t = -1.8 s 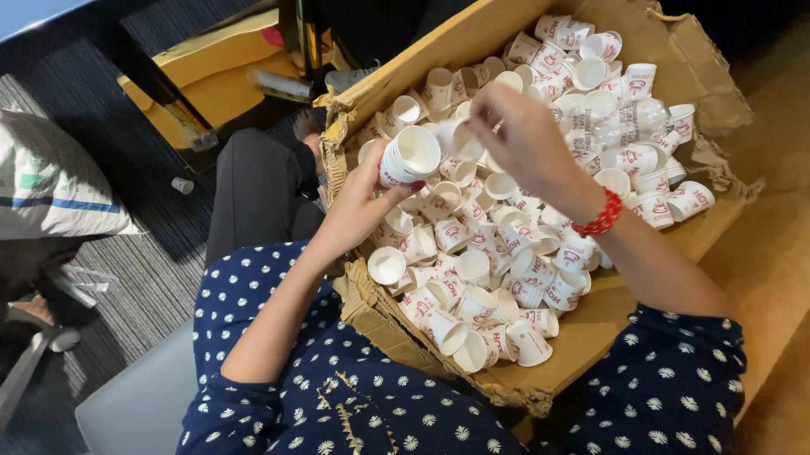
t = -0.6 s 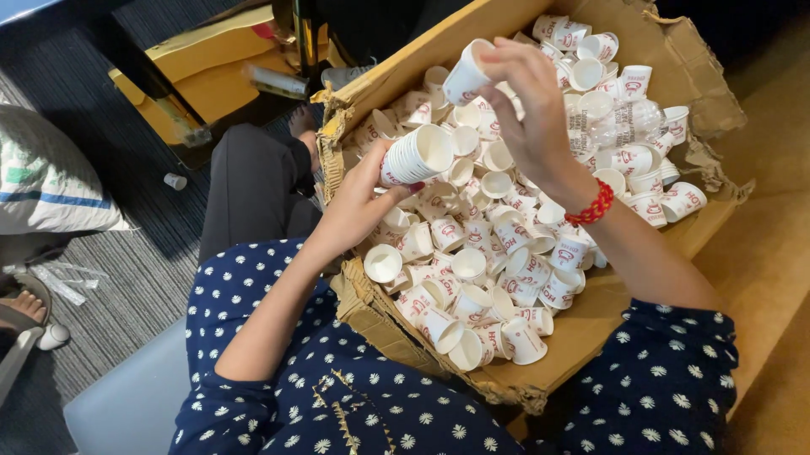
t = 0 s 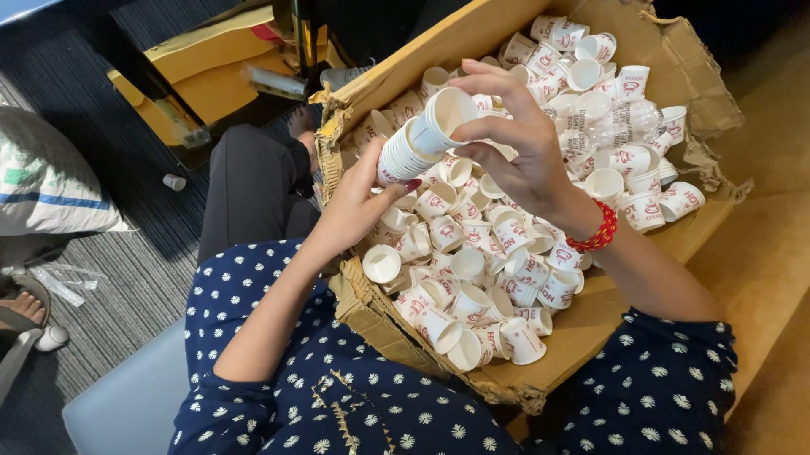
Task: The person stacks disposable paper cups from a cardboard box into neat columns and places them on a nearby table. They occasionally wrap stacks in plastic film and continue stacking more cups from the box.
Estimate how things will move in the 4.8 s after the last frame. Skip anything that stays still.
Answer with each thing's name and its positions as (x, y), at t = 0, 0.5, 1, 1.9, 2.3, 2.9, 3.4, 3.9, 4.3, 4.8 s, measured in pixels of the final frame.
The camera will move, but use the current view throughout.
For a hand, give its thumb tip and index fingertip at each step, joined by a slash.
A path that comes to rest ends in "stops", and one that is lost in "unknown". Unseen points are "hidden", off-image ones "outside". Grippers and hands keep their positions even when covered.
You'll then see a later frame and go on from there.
stack of white paper cups: (408, 153) (415, 148) (409, 148) (418, 148) (415, 148) (420, 148) stops
white paper cup with red print: hidden hidden hidden (478, 108) (480, 90) hidden hidden hidden hidden hidden
white paper cup with red print: hidden hidden hidden hidden hidden hidden (453, 92) (451, 130) hidden hidden
right hand: (457, 149)/(456, 139) (444, 176)/(440, 154) (493, 120)/(516, 121) (470, 151)/(456, 130) (519, 86)/(513, 88) (453, 153)/(437, 119) (453, 123)/(457, 109) (472, 149)/(457, 124) (439, 164)/(427, 139) (481, 84)/(524, 34)

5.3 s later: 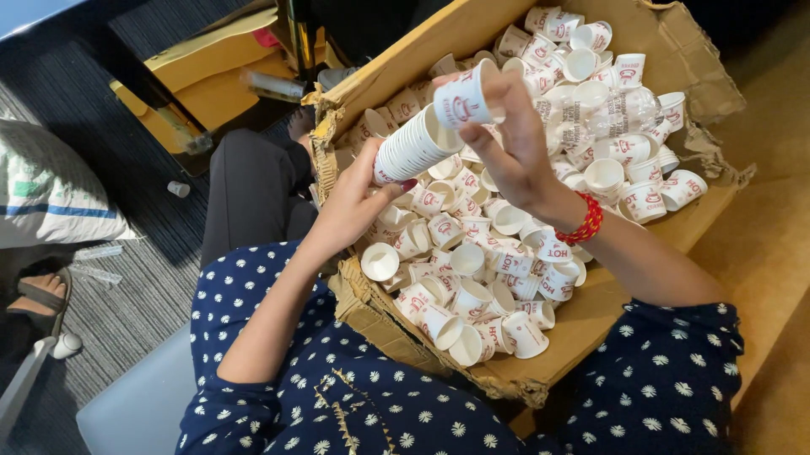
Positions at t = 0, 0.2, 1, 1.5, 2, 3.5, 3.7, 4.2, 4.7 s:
stack of white paper cups: (415, 147) (412, 145) (422, 144) (423, 145) (420, 144) (432, 138) (431, 138) (421, 139) (432, 132)
white paper cup with red print: (466, 97) (445, 121) hidden hidden hidden hidden hidden hidden hidden
white paper cup with red print: hidden hidden hidden (461, 96) (453, 120) hidden hidden hidden hidden
few nested white paper cups: hidden hidden hidden hidden hidden (513, 76) (498, 40) (495, 90) (473, 104)
right hand: (463, 128)/(466, 97) (436, 154)/(443, 135) (456, 139)/(446, 123) (471, 96)/(467, 75) (468, 135)/(465, 116) (488, 120)/(475, 108) (504, 55)/(516, 48) (526, 109)/(519, 95) (479, 138)/(472, 105)

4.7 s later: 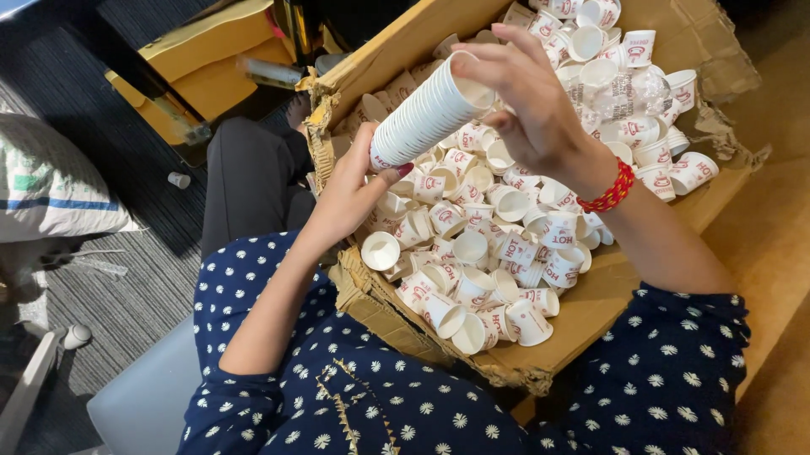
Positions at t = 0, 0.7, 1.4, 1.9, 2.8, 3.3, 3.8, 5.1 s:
stack of white paper cups: (428, 115) (437, 114) (432, 114) (431, 106) outside outside outside outside
clear printed plastic sleeve: (618, 94) (618, 94) (618, 94) hidden hidden hidden hidden (392, 18)
white paper cup with red print: hidden (533, 100) (529, 22) (476, 66) hidden hidden hidden hidden
left hand: (396, 175)/(391, 133) (396, 175)/(395, 135) (395, 175)/(391, 136) (393, 171)/(387, 134) outside outside (268, 200)/(268, 185) (166, 171)/(164, 135)
right hand: (472, 120)/(466, 84) (555, 115)/(552, 116) (580, 3)/outside (492, 103)/(503, 87) (149, 56)/(115, 4) (137, 49)/(109, 5) outside outside

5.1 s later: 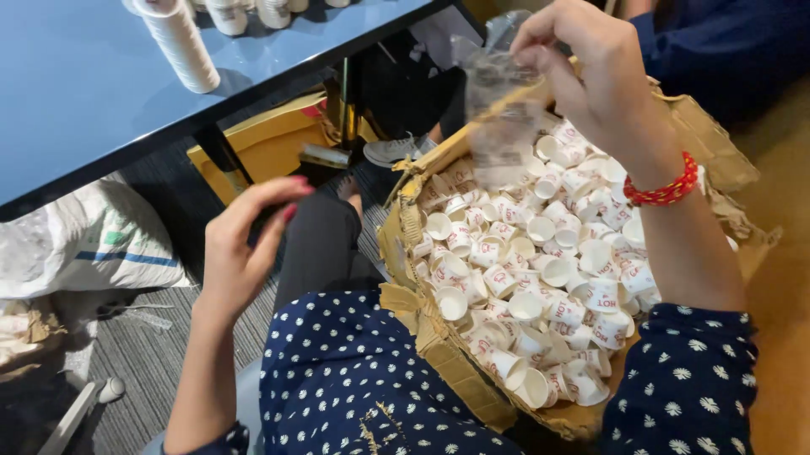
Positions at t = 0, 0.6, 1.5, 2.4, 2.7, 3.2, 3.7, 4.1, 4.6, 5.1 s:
stack of white paper cups: (180, 42) (180, 42) (199, 46) (354, 212) (396, 265) (401, 278) (398, 267) (425, 239) (420, 246) (427, 248)
clear printed plastic sleeve: (504, 107) (275, 154) (194, 29) (359, 219) (397, 267) (402, 282) (399, 272) (426, 244) (421, 250) (428, 252)
left hand: (288, 211)/(296, 183) (225, 80)/(227, 86) (179, 61)/(175, 68) (292, 109)/(291, 116) (350, 143)/(348, 149) (328, 164)/(358, 177) (342, 177)/(346, 185) (366, 200)/(365, 179) (342, 169)/(337, 183) (365, 166)/(360, 181)
right hand: (524, 53)/(527, 52) (255, 32)/(251, 42) (231, 61)/(230, 56) (323, 118)/(314, 121) (388, 175)/(366, 169) (406, 201)/(387, 187) (388, 168)/(382, 193) (404, 137)/(395, 162) (395, 145)/(389, 168) (405, 144)/(395, 166)

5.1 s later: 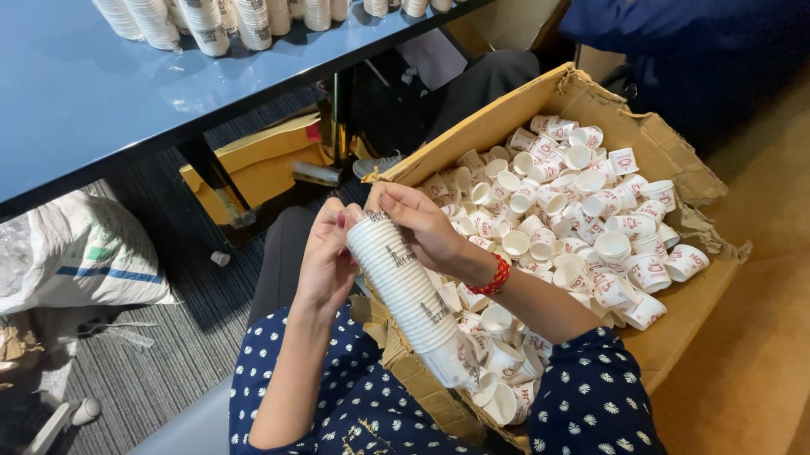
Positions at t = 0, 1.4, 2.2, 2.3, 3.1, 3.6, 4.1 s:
stack of white paper cups: (408, 294) (415, 298) (425, 299) (424, 299) (460, 263) (449, 288) (405, 286)
clear printed plastic sleeve: (409, 297) (416, 301) (429, 302) (428, 301) (460, 263) (449, 288) (405, 286)
left hand: (347, 215)/(343, 228) (345, 220)/(338, 229) (350, 235)/(356, 245) (350, 233)/(350, 247) (368, 266)/(363, 257) (348, 248)/(348, 249) (357, 237)/(356, 209)
right hand: (386, 195)/(377, 215) (392, 199)/(385, 221) (381, 208)/(373, 230) (382, 208)/(374, 229) (386, 199)/(378, 219) (393, 195)/(383, 214) (408, 184)/(399, 206)

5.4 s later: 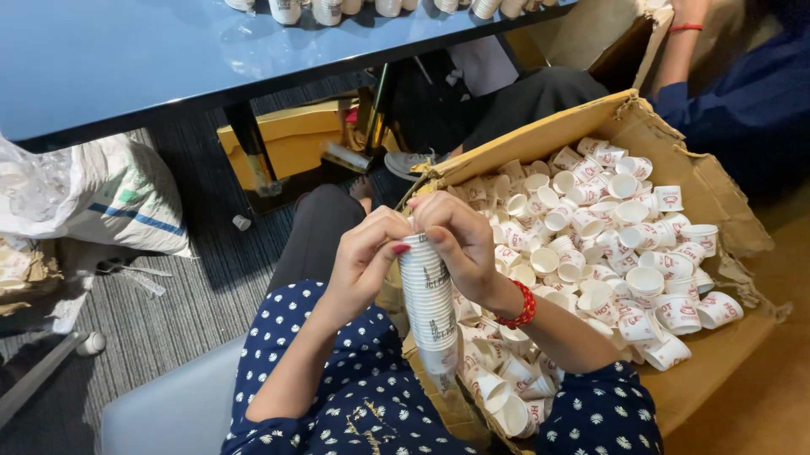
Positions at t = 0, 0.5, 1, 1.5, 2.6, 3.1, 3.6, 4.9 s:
stack of white paper cups: (430, 301) (415, 257) (345, 157) outside hidden hidden hidden hidden
clear printed plastic sleeve: (432, 305) (415, 257) (345, 153) outside hidden hidden hidden hidden
handful of white paper cups: hidden hidden hidden hidden hidden hidden (529, 267) (548, 239)
left hand: (404, 242)/(410, 244) (393, 220)/(411, 184) (386, 194)/(364, 159) (272, 37)/(238, 10) (468, 275)/(492, 260) (453, 291)/(469, 278) (467, 296)/(490, 271) (490, 272)/(500, 226)
right hand: (432, 233)/(427, 238) (443, 178)/(431, 196) (422, 193)/(406, 174) (550, 187)/(535, 178) (527, 299)/(504, 251) (568, 244)/(553, 228) (536, 288)/(522, 277) (556, 241)/(546, 218)

